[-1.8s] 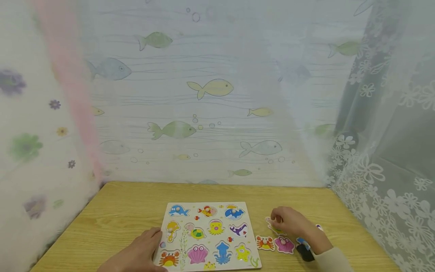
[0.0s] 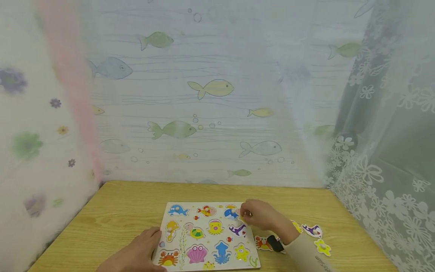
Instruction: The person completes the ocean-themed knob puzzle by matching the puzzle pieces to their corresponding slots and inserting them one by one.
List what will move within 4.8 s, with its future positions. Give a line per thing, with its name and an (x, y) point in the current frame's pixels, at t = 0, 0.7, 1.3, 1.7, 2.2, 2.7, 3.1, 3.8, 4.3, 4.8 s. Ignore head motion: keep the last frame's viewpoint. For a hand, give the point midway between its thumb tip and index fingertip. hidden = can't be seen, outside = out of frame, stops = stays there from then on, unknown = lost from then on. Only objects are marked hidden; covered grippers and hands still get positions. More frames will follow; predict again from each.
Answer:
green turtle puzzle piece: (247, 215) (214, 215) (197, 226) (194, 230) stops
right hand: (241, 217) (209, 219) (194, 226) (190, 230) (190, 232) (195, 227) (215, 220) (257, 221) (277, 220) (285, 221)

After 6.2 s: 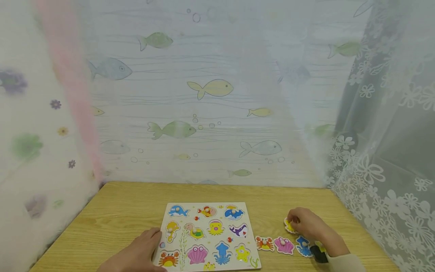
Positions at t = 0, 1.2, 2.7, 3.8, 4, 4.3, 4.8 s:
yellow octopus puzzle piece: (291, 225) (255, 222) (214, 227) stops
right hand: (287, 224) (252, 220) (212, 225) (218, 222) (228, 221) (246, 222) (270, 223)

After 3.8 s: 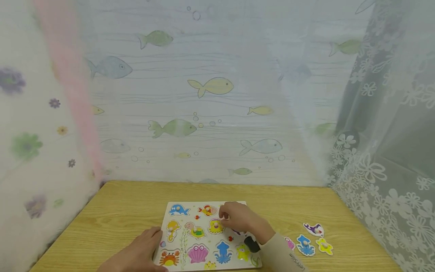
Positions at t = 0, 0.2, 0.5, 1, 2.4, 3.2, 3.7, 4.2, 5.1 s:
purple whale puzzle piece: (314, 229) (314, 229) (314, 229) (314, 229) (314, 229) (313, 230) (312, 228) (305, 225) (273, 222)
right hand: (218, 221) (228, 220) (247, 221) (271, 222) (308, 227) (312, 231) (311, 229) (304, 227) (273, 222)

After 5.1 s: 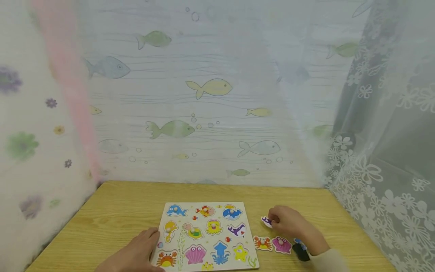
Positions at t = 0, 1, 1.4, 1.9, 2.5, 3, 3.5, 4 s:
purple whale puzzle piece: (270, 222) (243, 226) (237, 229) (236, 229) (236, 229) (235, 225) stops
right hand: (270, 223) (242, 226) (237, 231) (232, 231) (231, 231) (232, 226) (233, 222) (248, 221)

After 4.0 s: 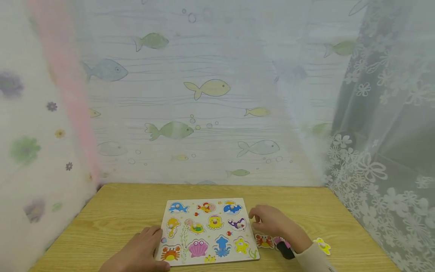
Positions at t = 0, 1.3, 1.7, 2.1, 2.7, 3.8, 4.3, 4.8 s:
red crab puzzle piece: (264, 242) (263, 241) (262, 240) (262, 240) (251, 236) (202, 237) (181, 243) (170, 252)
right hand: (249, 222) (259, 241) (260, 241) (261, 240) (249, 237) (201, 237) (179, 243) (172, 251)

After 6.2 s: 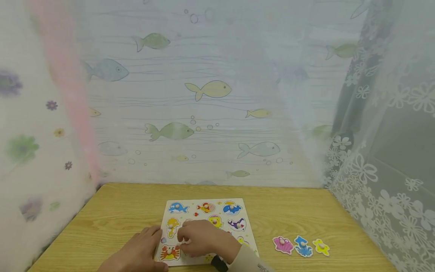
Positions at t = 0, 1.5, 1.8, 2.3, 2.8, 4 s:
pink shell puzzle piece: (283, 244) (283, 244) (283, 244) (281, 243) (281, 244) (243, 230)
right hand: (179, 246) (272, 228) (277, 232) (276, 240) (277, 242) (240, 231)

